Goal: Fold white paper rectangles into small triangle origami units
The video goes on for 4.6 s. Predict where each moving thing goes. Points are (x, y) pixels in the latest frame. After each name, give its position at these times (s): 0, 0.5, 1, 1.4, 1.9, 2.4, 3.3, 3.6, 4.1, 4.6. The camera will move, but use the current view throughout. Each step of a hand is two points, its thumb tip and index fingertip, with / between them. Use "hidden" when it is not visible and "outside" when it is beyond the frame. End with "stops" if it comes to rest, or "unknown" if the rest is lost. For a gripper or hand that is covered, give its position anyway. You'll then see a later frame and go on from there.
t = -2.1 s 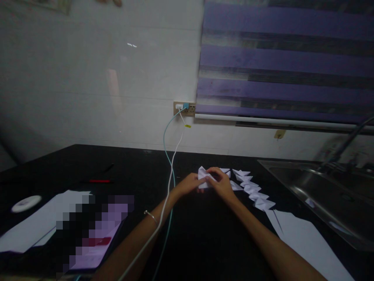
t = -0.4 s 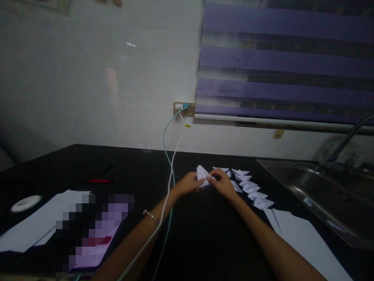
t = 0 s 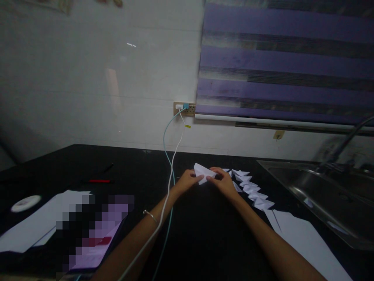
white folded paper piece: (203, 173) (204, 174) (205, 180) (204, 181) (205, 184) (203, 183) (205, 179) stops
left hand: (205, 176)/(202, 181) (205, 175)/(203, 175) (205, 180)/(204, 173) (206, 180)/(201, 175) (206, 184)/(204, 183) (202, 182)/(201, 181) (203, 177)/(203, 177) (203, 178)/(205, 176) (202, 170)/(202, 169) (205, 176)/(208, 179)
right hand: (207, 177)/(210, 173) (209, 177)/(209, 176) (208, 179)/(209, 178) (207, 180)/(209, 178) (207, 183)/(208, 181) (207, 182)/(206, 181) (209, 177)/(207, 175) (207, 180)/(205, 175) (208, 178)/(207, 176) (207, 179)/(205, 178)

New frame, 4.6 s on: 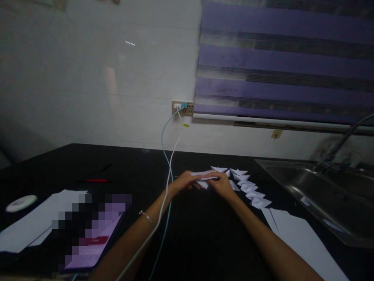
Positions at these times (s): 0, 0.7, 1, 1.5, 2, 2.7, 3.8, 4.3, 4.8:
white folded paper piece: (203, 178) (203, 177) (203, 176) (204, 179) (204, 176) (202, 174) (203, 173) (203, 170) (202, 168)
left hand: (203, 176)/(206, 178) (203, 177)/(201, 181) (203, 176)/(200, 182) (202, 178)/(199, 187) (198, 173)/(197, 183) (197, 170)/(198, 175) (202, 173)/(205, 174) (201, 171)/(202, 172) (199, 169)/(200, 172)
right hand: (205, 179)/(202, 178) (214, 174)/(212, 160) (205, 176)/(205, 174) (207, 177)/(207, 180) (210, 174)/(211, 182) (211, 172)/(216, 182) (208, 173)/(205, 174) (209, 175)/(206, 174) (211, 173)/(209, 172)

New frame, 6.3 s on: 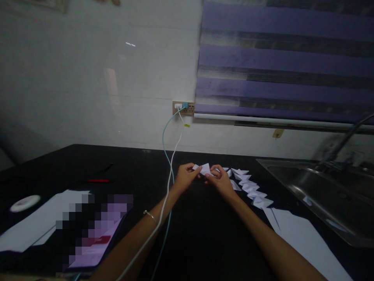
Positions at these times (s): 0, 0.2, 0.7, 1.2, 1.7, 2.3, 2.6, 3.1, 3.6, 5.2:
white folded paper piece: (203, 169) (204, 169) (202, 169) (202, 170) (203, 174) (202, 178) (202, 180) (202, 178) (200, 177) (197, 172)
left hand: (203, 167)/(201, 172) (203, 167)/(200, 172) (203, 167)/(200, 172) (202, 168)/(199, 180) (202, 169)/(199, 180) (204, 170)/(200, 184) (203, 171)/(199, 188) (202, 171)/(198, 187) (197, 165)/(196, 179) (200, 175)/(200, 174)
right hand: (206, 174)/(211, 171) (207, 175)/(212, 170) (206, 175)/(211, 169) (207, 176)/(210, 171) (204, 179)/(206, 171) (205, 174)/(204, 178) (204, 176)/(204, 181) (199, 182)/(200, 179) (199, 185)/(198, 178) (204, 181)/(200, 180)

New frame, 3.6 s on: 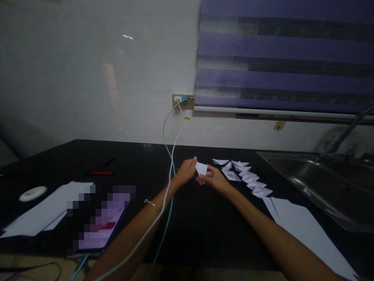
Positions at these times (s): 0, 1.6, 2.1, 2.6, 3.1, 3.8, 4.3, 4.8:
white folded paper piece: (201, 169) (198, 164) (200, 164) (203, 159) (198, 160) (201, 158) (202, 160) (200, 163)
left hand: (197, 157)/(196, 170) (201, 167)/(200, 166) (204, 167)/(203, 169) (204, 165)/(205, 167) (204, 165)/(202, 171) (205, 165)/(205, 173) (199, 156)/(201, 163) (197, 156)/(199, 163)
right hand: (199, 176)/(199, 170) (204, 172)/(201, 171) (203, 173)/(203, 174) (206, 169)/(204, 171) (208, 165)/(209, 166) (205, 169)/(202, 171) (204, 170)/(203, 176) (202, 174)/(198, 178)

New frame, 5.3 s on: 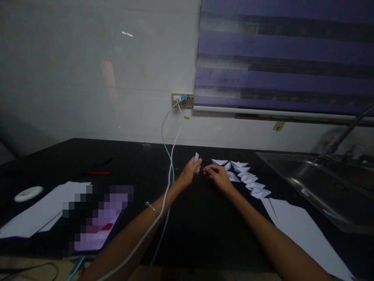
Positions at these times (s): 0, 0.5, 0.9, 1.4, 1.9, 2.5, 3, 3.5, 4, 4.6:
white folded paper piece: (198, 162) (204, 171) (203, 173) (206, 177) (203, 171) (204, 173) (208, 174) (208, 174) (210, 175) (213, 173)
left hand: (202, 159)/(200, 166) (205, 165)/(206, 170) (206, 166)/(206, 172) (208, 171)/(208, 175) (204, 165)/(202, 171) (205, 169)/(204, 170) (207, 167)/(205, 182) (210, 176)/(210, 177) (210, 172)/(211, 176) (211, 172)/(214, 174)
right hand: (206, 168)/(203, 171) (209, 165)/(207, 167) (208, 166)/(206, 168) (208, 168)/(208, 171) (214, 161)/(213, 162) (206, 166)/(204, 165) (212, 162)/(210, 168) (210, 163)/(208, 166) (211, 163)/(208, 165) (213, 162)/(210, 163)

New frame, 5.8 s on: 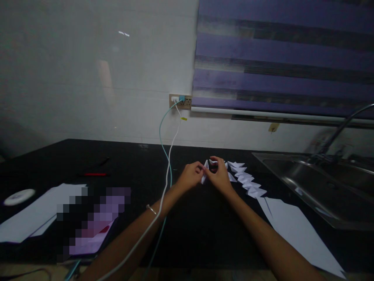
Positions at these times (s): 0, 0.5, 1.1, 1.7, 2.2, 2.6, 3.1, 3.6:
left hand: (202, 172)/(205, 171) (200, 161)/(200, 163) (203, 168)/(209, 172) (202, 167)/(204, 164) (203, 163)/(203, 158) (205, 168)/(204, 179) (202, 166)/(198, 179) (199, 161)/(198, 170)
right hand: (205, 168)/(210, 158) (209, 166)/(207, 165) (204, 172)/(204, 164) (202, 176)/(201, 163) (201, 169)/(200, 171) (203, 169)/(203, 174) (205, 165)/(204, 168) (204, 168)/(203, 168)

